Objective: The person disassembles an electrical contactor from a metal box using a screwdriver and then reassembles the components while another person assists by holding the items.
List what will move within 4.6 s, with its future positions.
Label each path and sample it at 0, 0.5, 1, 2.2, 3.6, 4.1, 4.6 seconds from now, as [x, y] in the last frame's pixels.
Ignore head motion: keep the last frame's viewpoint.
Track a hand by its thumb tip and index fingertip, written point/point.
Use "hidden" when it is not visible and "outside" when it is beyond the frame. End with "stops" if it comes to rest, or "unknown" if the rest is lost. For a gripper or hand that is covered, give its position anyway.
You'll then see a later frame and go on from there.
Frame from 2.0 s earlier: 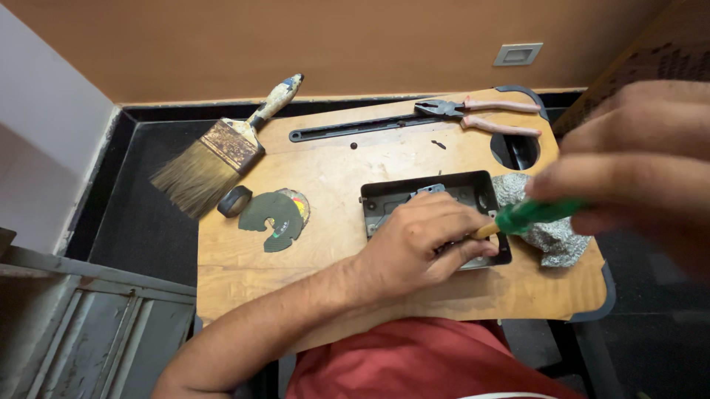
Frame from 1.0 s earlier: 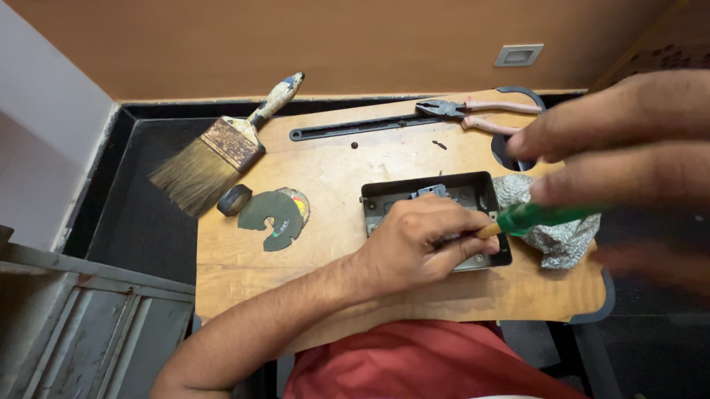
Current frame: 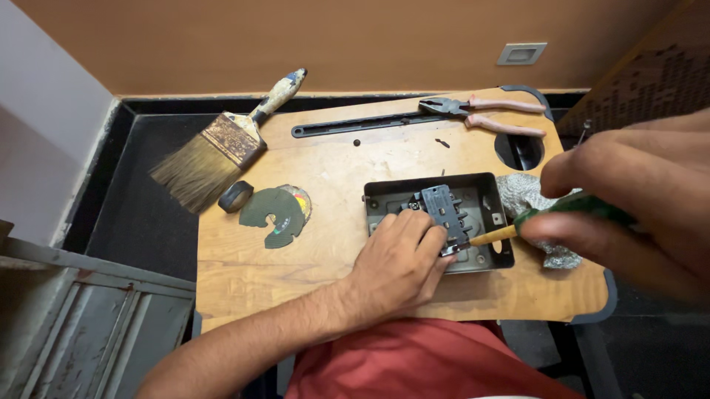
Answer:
green-handled screwdriver: [519, 228] [509, 231] [508, 232] [512, 212] [618, 90] [507, 97] [440, 130]
dark contactor cover with metal lever: [445, 216] [445, 216] [445, 216] [445, 216] [439, 221] [410, 191] [338, 181]
left hand: [449, 262]/[438, 243] [448, 262]/[438, 243] [446, 264]/[437, 244] [446, 262]/[441, 235] [445, 260]/[432, 192] [420, 234]/[400, 153] [352, 214]/[330, 150]
right hand: [552, 242]/[540, 178] [564, 243]/[532, 176] [582, 265]/[539, 210] [572, 210]/[557, 173] [587, 103]/[596, 78] [581, 81]/[591, 73] [483, 146]/[497, 135]

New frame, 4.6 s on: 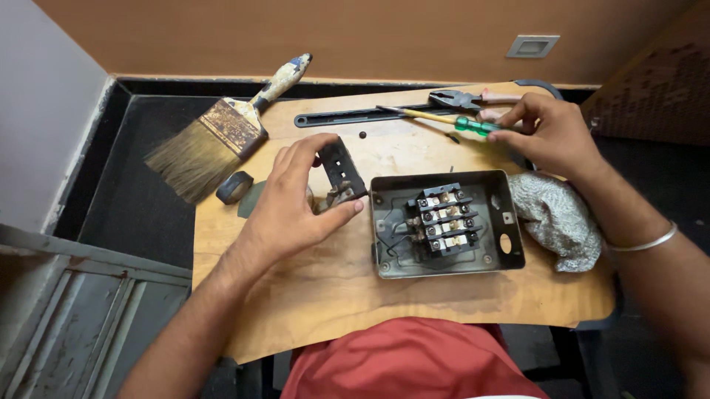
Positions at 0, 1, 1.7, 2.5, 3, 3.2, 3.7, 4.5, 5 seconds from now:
green-handled screwdriver: [449, 120] [440, 139] stops
dark contactor cover with metal lever: [342, 171] [454, 224] [487, 154] [493, 201] [473, 212] [474, 214] [464, 217] stops
left hand: [355, 206]/[334, 138] [409, 265]/[488, 189] [436, 167]/[426, 139] [485, 177]/[482, 185] [465, 189]/[462, 190] [465, 191]/[458, 195] [430, 269]/[419, 174] [445, 275]/[429, 173] [441, 268]/[426, 172]
right hand: [493, 139]/[507, 127] [494, 205]/[473, 168] [502, 170]/[513, 146] [517, 199]/[493, 133] [489, 260]/[465, 160] [491, 255]/[466, 163] [479, 261]/[458, 173] [478, 258]/[461, 170] [473, 258]/[456, 166]

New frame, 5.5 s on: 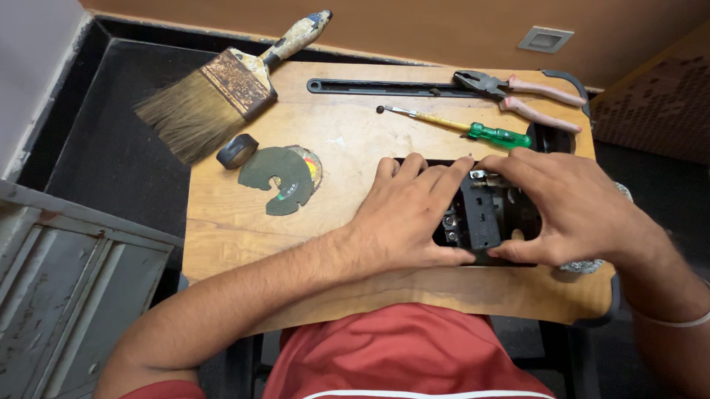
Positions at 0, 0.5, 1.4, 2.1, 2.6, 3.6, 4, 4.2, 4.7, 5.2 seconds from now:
left hand: [463, 262]/[462, 158] [469, 257]/[459, 165] [455, 251]/[436, 181] [457, 251]/[439, 172] [457, 253]/[440, 168] [469, 257]/[444, 160] [472, 249]/[451, 162] [472, 248]/[450, 163] [468, 249]/[446, 164] [471, 247]/[449, 158]
right hand: [492, 250]/[487, 158] [489, 249]/[487, 155] [490, 246]/[483, 154] [497, 245]/[482, 154] [500, 241]/[484, 154] stops

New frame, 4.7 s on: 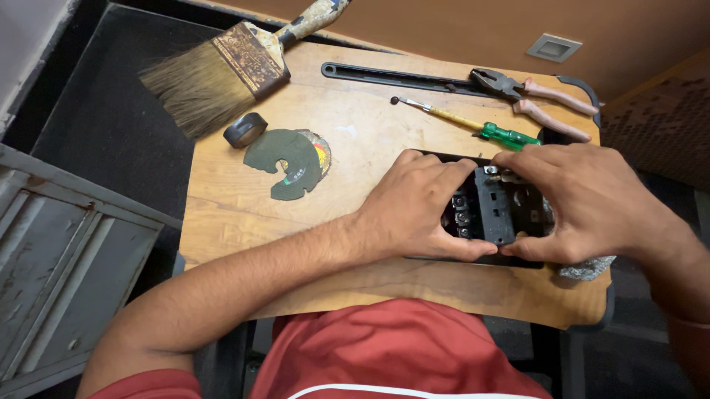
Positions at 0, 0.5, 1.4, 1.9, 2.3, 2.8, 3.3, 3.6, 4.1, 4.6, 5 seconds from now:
dark contactor cover with metal lever: [495, 206] [498, 206] [497, 206] [500, 205] [578, 174] [592, 173] [568, 201] [567, 205] [571, 207] [577, 202] [564, 201]
contactor base with metal terminals: [464, 211] [464, 211] [464, 211] [464, 211] [464, 211] [486, 212] [509, 202] [527, 202] [521, 229] [519, 224] [544, 181]
left hand: [485, 255]/[469, 166] [488, 252]/[472, 160] [489, 259]/[479, 154] [473, 255]/[460, 167] [468, 257]/[459, 168] [471, 255]/[467, 173] [487, 254]/[479, 160] [490, 256]/[502, 149] [467, 267]/[518, 178] [470, 262]/[512, 173] [500, 235]/[511, 128]
right hand: [508, 246]/[504, 155] [513, 245]/[506, 154] [511, 245]/[505, 156] [517, 245]/[506, 154] [604, 226]/[563, 148] [573, 221]/[610, 149] [558, 243]/[580, 174] [543, 239]/[567, 168] [543, 243]/[567, 167] [551, 239]/[578, 166] [546, 241]/[574, 158]

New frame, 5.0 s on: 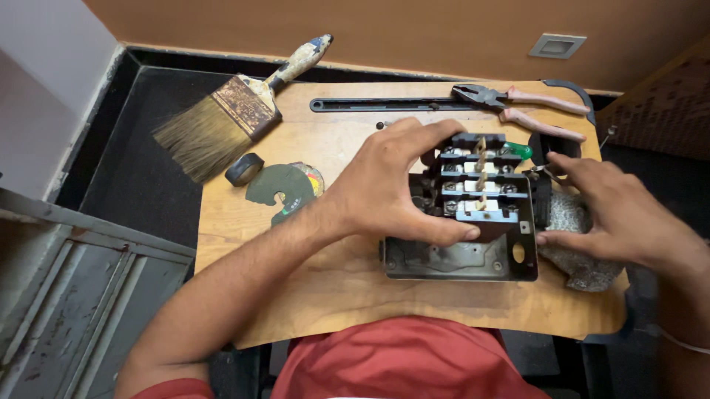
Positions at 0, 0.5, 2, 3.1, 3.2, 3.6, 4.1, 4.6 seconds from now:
dark contactor cover with metal lever: [540, 198] [544, 195] [544, 195] [569, 157] [521, 175] [502, 179] [478, 191] [468, 188]
contactor base with metal terminals: [477, 184] [466, 190] [465, 222] [452, 213] [452, 213] [446, 210] [422, 204] [422, 204]
left hand: [460, 237]/[459, 137] [450, 246]/[449, 137] [450, 266]/[454, 181] [447, 273]/[424, 182] [448, 276]/[429, 180] [460, 251]/[449, 161] [490, 252]/[463, 144] [484, 241]/[461, 141]
right hand: [540, 239]/[558, 154] [604, 156]/[623, 117] [495, 156]/[492, 127] [554, 192]/[560, 150] [531, 195]/[528, 167] [520, 179]/[505, 187] [503, 205]/[502, 174] [538, 224]/[516, 186]

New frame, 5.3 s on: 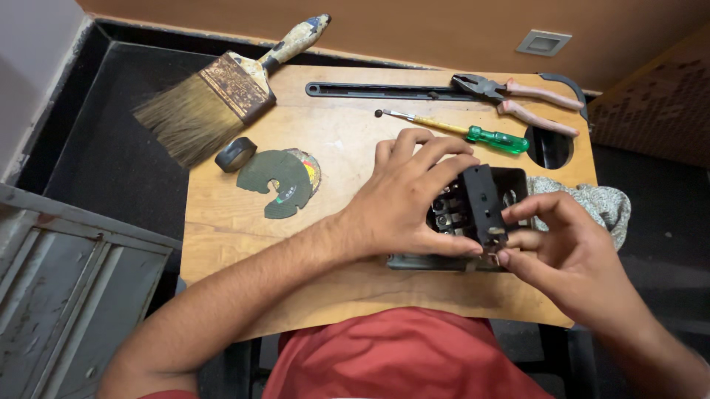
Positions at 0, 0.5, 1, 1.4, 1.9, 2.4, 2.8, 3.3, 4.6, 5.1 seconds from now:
green-handled screwdriver: [456, 131] [456, 131] [456, 131] [456, 131] [456, 131] [456, 131] [456, 131] [456, 131] [609, 181] [599, 200]
dark contactor cover with metal lever: [484, 205] [473, 206] [465, 205] [462, 201] [462, 201] [461, 201] [461, 200] [465, 199] [469, 203] [469, 203]
left hand: [472, 251]/[473, 162] [457, 256]/[455, 162] [450, 251]/[452, 163] [469, 289]/[451, 207] [443, 270]/[428, 244] [432, 242]/[426, 227] [434, 253]/[439, 222] [476, 252]/[466, 189] [474, 254]/[462, 167] [473, 253]/[463, 165]
right hand: [509, 257]/[518, 216] [491, 261]/[490, 217] [507, 247]/[511, 222] [479, 268]/[472, 247] [467, 260]/[476, 229] [476, 255]/[470, 219] [475, 254]/[469, 218] [487, 254]/[477, 220] outside outside/[695, 152]

